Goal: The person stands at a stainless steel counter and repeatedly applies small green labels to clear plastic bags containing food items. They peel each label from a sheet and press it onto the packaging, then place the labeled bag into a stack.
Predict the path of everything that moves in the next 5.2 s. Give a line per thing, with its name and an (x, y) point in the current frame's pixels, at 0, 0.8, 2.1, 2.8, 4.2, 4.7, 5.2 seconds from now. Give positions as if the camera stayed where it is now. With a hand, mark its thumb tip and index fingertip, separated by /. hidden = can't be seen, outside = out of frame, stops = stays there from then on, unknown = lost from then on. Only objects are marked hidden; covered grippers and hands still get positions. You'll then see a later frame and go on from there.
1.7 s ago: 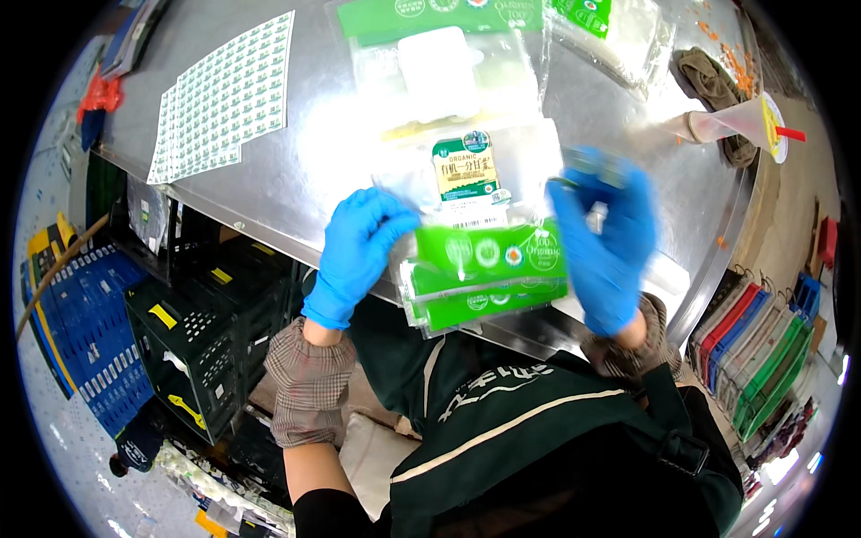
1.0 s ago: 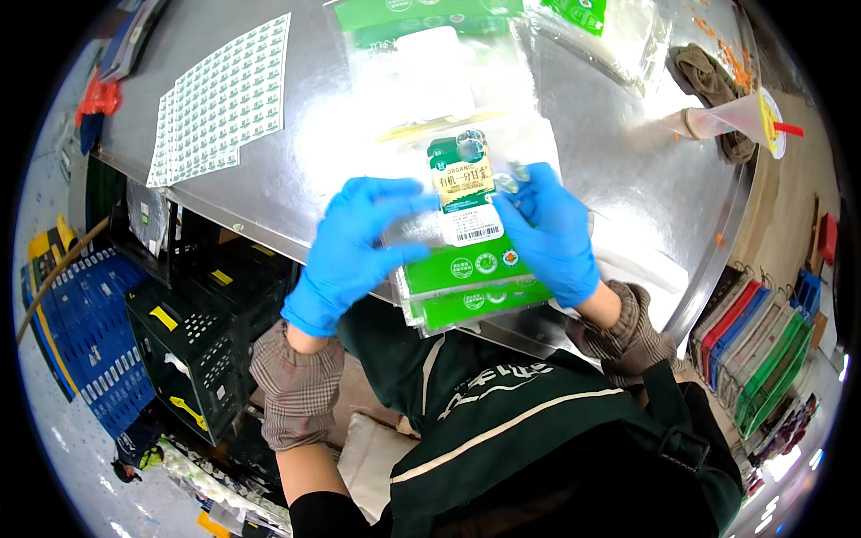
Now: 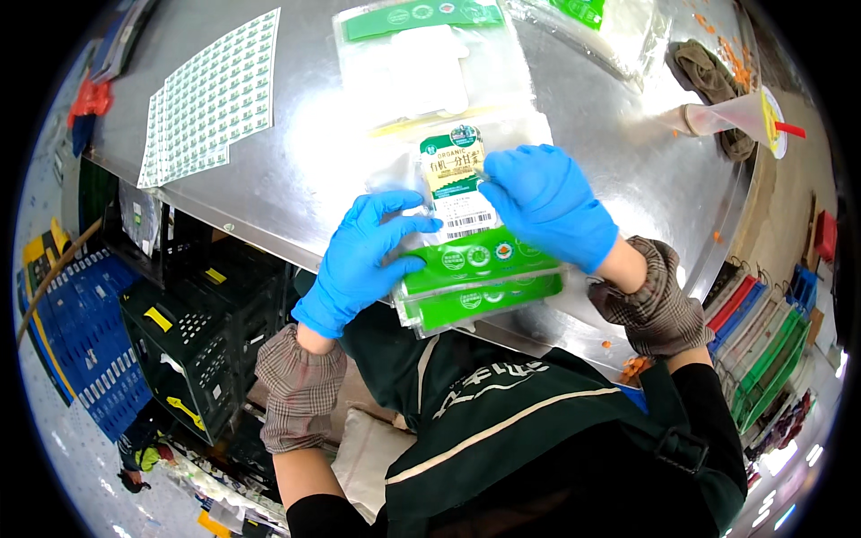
sheet of small green labels: (219, 83) (219, 83) (200, 120) (700, 242) (683, 270) (686, 254) (691, 258)
clear bag with green band: (464, 202) (464, 199) (425, 57) stops
left hand: (416, 259)/(427, 228) (396, 226)/(400, 213) (312, 136)/(305, 127) (637, 121)/(634, 112) (612, 172)/(610, 164) (623, 172)/(620, 155) (627, 174)/(625, 162)
right hand: (486, 186)/(492, 175) (561, 193)/(585, 188) (329, 129)/(340, 140) (677, 122)/(675, 82) (654, 173)/(651, 163) (676, 179)/(675, 128) (660, 171)/(658, 118)

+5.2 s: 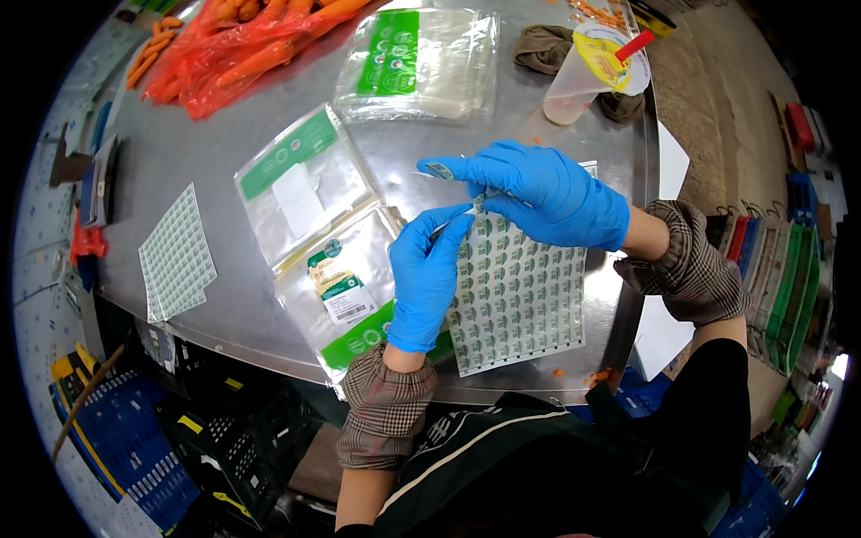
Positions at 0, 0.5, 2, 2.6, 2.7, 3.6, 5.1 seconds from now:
sheet of small green labels: (519, 282) (506, 295) (464, 306) (464, 306) (464, 306) (464, 306) (547, 293)
clear bag with green band: (344, 289) (344, 289) (292, 199) hidden hidden hidden hidden
clear bag with green band: hidden hidden (361, 298) (302, 218) (299, 200) hidden hidden
clear bag with green band: hidden hidden hidden (337, 309) (349, 301) (338, 275) (304, 183)
left hand: (463, 221)/(464, 209) (433, 237)/(423, 207) (293, 328)/(288, 314) (297, 327)/(294, 314) (330, 341)/(325, 324) (273, 306)/(277, 297) (501, 236)/(492, 237)
right hand: (489, 203)/(435, 167) (496, 209)/(477, 151) (377, 290)/(374, 263) (364, 293)/(371, 286) (367, 285)/(377, 278) (474, 229)/(471, 218) (611, 240)/(615, 229)

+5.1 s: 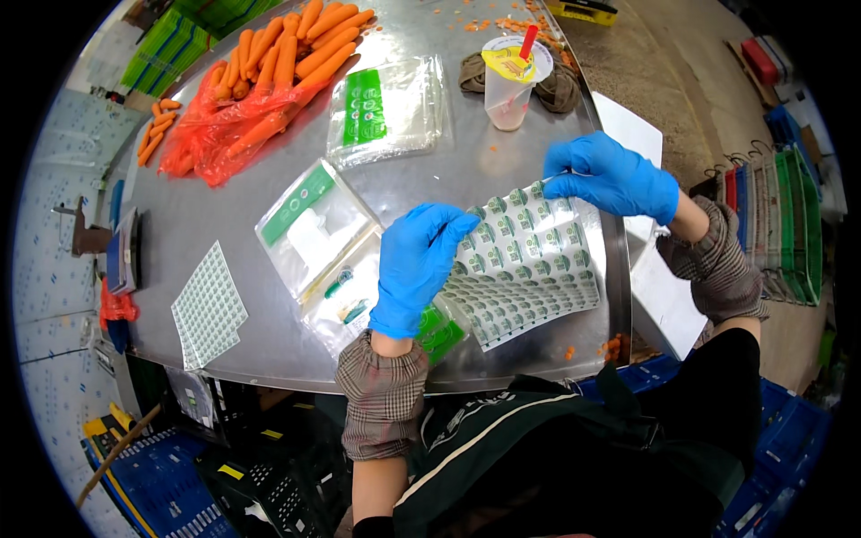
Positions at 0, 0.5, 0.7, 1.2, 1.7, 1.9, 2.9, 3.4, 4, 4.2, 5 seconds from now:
sheet of small green labels: (522, 262) (513, 264) (511, 266) (496, 243) (512, 251) (513, 250) (492, 273) stops
clear bag with green band: (361, 307) (361, 307) (361, 307) (361, 307) (361, 307) (361, 307) (361, 307) (354, 315) (323, 265) (303, 234) hidden
clear bag with green band: hidden hidden hidden hidden hidden hidden hidden hidden (368, 315) (361, 308) (297, 249)
left hand: (466, 221)/(461, 225) (472, 220)/(465, 219) (472, 220)/(467, 216) (453, 205)/(449, 202) (473, 200)/(466, 194) (476, 186)/(470, 195) (414, 209)/(406, 184) (359, 359)/(351, 347) (297, 324)/(301, 323) (339, 344)/(333, 335) (354, 345)/(346, 337)
right hand: (548, 194)/(555, 188) (552, 199)/(559, 187) (548, 197)/(537, 176) (520, 169)/(521, 155) (542, 160)/(541, 155) (547, 164)/(551, 160) (480, 185)/(458, 140) (381, 299)/(347, 282) (394, 257)/(380, 210) (379, 298)/(360, 277) (372, 274)/(372, 256)

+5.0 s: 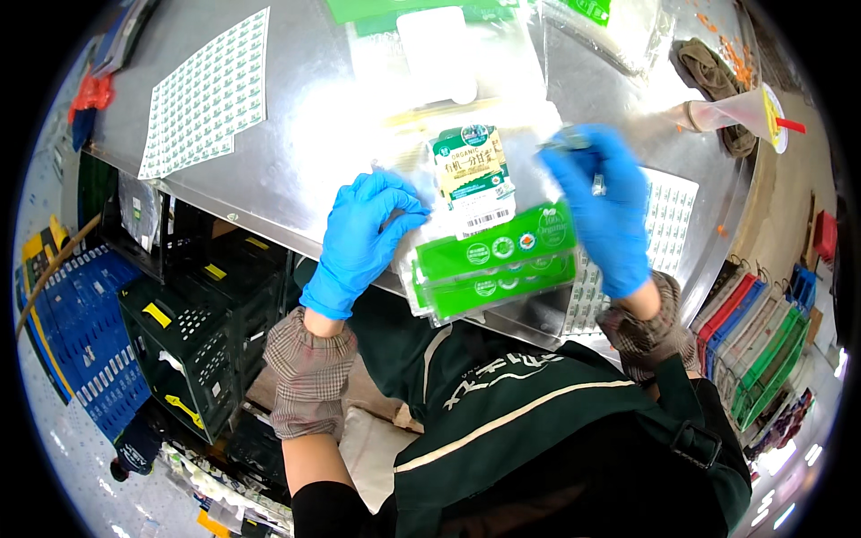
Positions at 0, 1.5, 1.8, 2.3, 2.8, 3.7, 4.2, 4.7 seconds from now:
sheet of small green labels: (651, 239) (651, 239) (651, 239) (638, 255) (663, 254) (687, 247) (675, 237) (655, 224)
clear bag with green band: hidden (475, 190) (467, 191) (441, 52) stops
left hand: (419, 224)/(416, 209) (418, 224)/(414, 211) (418, 220)/(416, 208) (323, 104)/(327, 91) (624, 187)/(618, 186) (622, 171)/(622, 166) (616, 162)/(620, 151) (619, 147)/(616, 144)
right hand: (546, 163)/(560, 142) (529, 182)/(542, 178) (510, 183)/(508, 176) (673, 184)/(677, 174) (716, 215)/(712, 205) (737, 228)/(739, 217) (728, 234)/(733, 221) (742, 213)/(744, 211)

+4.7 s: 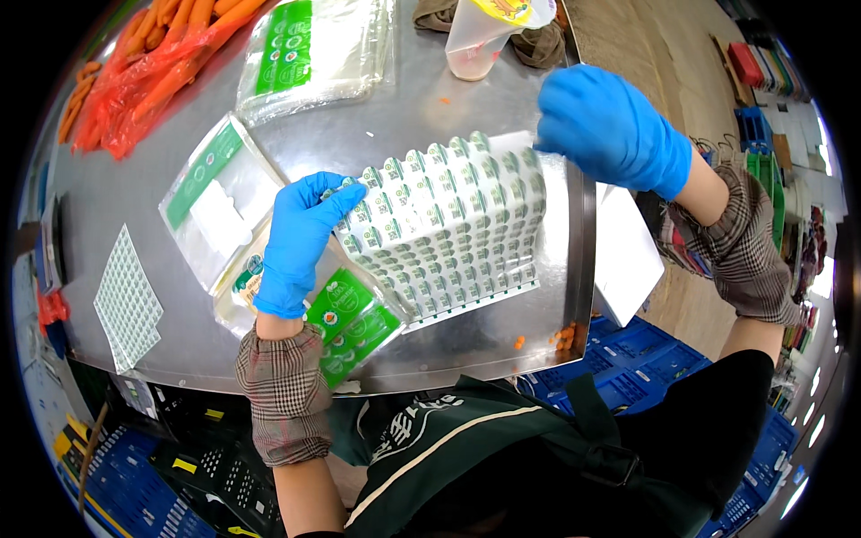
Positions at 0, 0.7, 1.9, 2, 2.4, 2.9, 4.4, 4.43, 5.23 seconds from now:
sheet of small green labels: (447, 229) (449, 238) (414, 237) (414, 237) (414, 237) (414, 237) (414, 237) (414, 237) (442, 253)
clear bag with green band: (289, 296) (289, 296) (288, 303) (284, 296) (213, 224) hidden hidden hidden hidden
clear bag with green band: hidden hidden hidden hidden (293, 299) (213, 223) hidden hidden hidden
clear bag with green band: hidden hidden hidden hidden hidden hidden (312, 296) (313, 292) (226, 203)
left hand: (358, 193)/(360, 189) (375, 194)/(378, 187) (273, 342)/(269, 333) (258, 337)/(256, 329) (275, 341)/(268, 328) (275, 347)/(263, 329) (270, 351)/(263, 337) (276, 349)/(268, 336) (377, 205)/(367, 177)
right hand: (544, 137)/(545, 132) (478, 161)/(413, 127) (296, 289)/(249, 277) (296, 281)/(252, 260) (304, 284)/(275, 266) (293, 284)/(289, 261) (309, 299)/(320, 291) (308, 298)/(321, 290) (458, 189)/(457, 167)

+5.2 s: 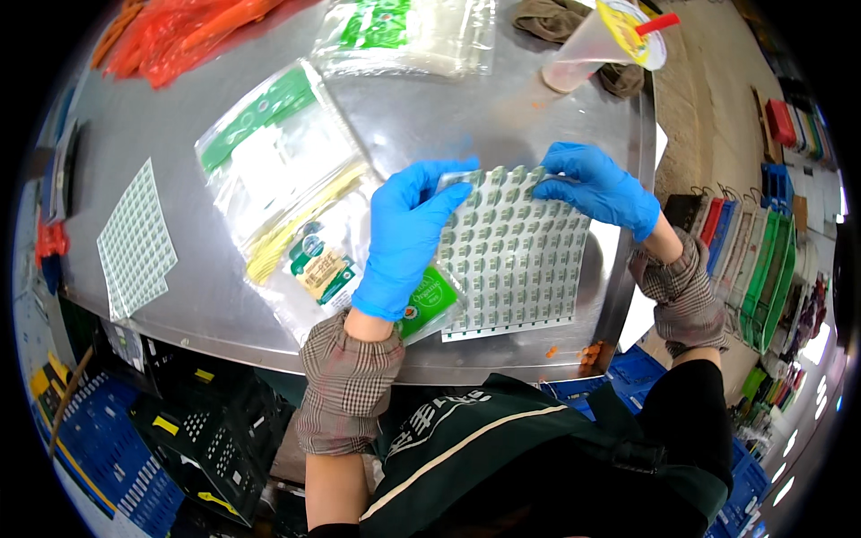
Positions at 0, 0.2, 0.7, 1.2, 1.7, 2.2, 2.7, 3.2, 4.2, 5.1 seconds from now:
sheet of small green labels: (514, 253) (516, 254) (522, 257) (500, 242) (500, 242) (500, 242) (500, 242) (500, 242) (500, 242) (528, 243)
clear bag with green band: (343, 269) (343, 269) (343, 269) (343, 269) (346, 284) (277, 194) hidden hidden hidden hidden
clear bag with green band: hidden hidden hidden hidden hidden (331, 299) (236, 234) (244, 204) hidden hidden
clear bag with green band: hidden hidden hidden hidden hidden hidden (323, 302) (268, 261) hidden hidden
clear bag with green band: hidden hidden hidden hidden hidden hidden hidden (320, 313) (351, 258) (300, 140)
left hand: (464, 191)/(456, 161) (471, 188)/(472, 173) (458, 187)/(463, 184) (424, 172)/(438, 175) (324, 332)/(320, 307) (282, 332)/(277, 314) (242, 309)/(243, 300) (255, 299)/(256, 293) (303, 323)/(296, 309) (458, 197)/(457, 166)
right hand: (538, 195)/(537, 172) (534, 183)/(537, 166) (473, 174)/(454, 140) (468, 193)/(418, 173) (359, 268)/(326, 236) (362, 276)/(341, 245) (367, 269)/(365, 237) (378, 260)/(381, 249) (392, 278)/(384, 260) (591, 183)/(587, 168)

